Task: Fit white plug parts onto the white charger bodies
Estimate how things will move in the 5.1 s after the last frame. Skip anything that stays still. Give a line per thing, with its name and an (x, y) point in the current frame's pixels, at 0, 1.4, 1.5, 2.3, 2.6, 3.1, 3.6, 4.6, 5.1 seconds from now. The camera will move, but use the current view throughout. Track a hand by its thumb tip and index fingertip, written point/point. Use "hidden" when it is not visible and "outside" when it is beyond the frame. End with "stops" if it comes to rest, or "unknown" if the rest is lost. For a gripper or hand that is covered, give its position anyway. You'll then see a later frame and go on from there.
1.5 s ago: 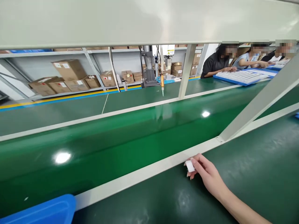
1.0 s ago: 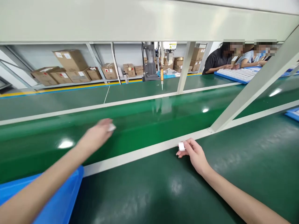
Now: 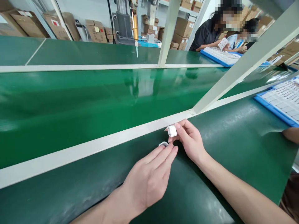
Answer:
white two-pin plug part: (172, 131) (172, 154) (171, 155) (169, 155) (167, 155) (167, 155) (166, 155) (159, 146) (161, 149)
white charger body: (164, 146) (164, 160) (163, 160) (162, 157) (162, 158) (163, 159) (164, 158) (162, 157) (163, 160)
left hand: (166, 164)/(176, 155) (162, 160)/(160, 162) (161, 160)/(159, 162) (169, 157)/(157, 162) (166, 157)/(157, 162) (170, 156)/(159, 162) (169, 157)/(161, 159) (174, 159)/(156, 159) (175, 162)/(155, 163)
right hand: (177, 125)/(176, 131) (168, 155)/(167, 151) (168, 156)/(168, 151) (165, 159)/(162, 153) (163, 160)/(162, 154) (163, 159)/(164, 157) (162, 160)/(162, 157) (170, 180)/(165, 146) (162, 170)/(156, 158)

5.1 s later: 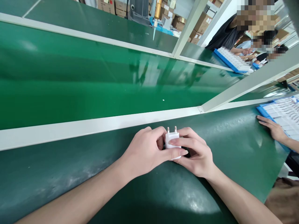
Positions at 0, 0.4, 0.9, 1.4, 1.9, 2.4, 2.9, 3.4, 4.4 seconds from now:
white two-pin plug part: (173, 137) (174, 137) (177, 144) (177, 144) (185, 139) (179, 144) (177, 143) stops
white charger body: (174, 148) (174, 148) (168, 146) stops
left hand: (186, 151)/(163, 150) (185, 152)/(164, 149) (177, 150)/(165, 149) (179, 151)/(164, 150) (173, 149)/(166, 147) (174, 150)/(171, 144) stops
right hand: (170, 157)/(171, 144) (171, 154)/(172, 145) (174, 148)/(174, 145) (176, 146)/(176, 145) (187, 137)/(185, 129) (178, 155)/(180, 142) (179, 145)/(176, 143) (181, 144)/(179, 144) (179, 145)/(176, 150)

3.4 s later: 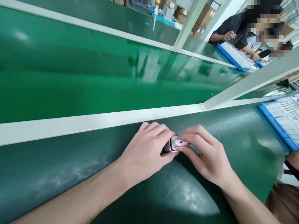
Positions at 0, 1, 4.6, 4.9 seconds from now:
right hand: (181, 144)/(179, 144) (179, 145)/(176, 150) unknown

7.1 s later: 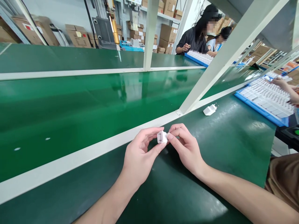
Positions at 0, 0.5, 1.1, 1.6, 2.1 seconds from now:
left hand: (167, 142)/(162, 130) (167, 142)/(161, 130) (166, 138)/(164, 136) (169, 144)/(163, 134) (164, 136)/(159, 131)

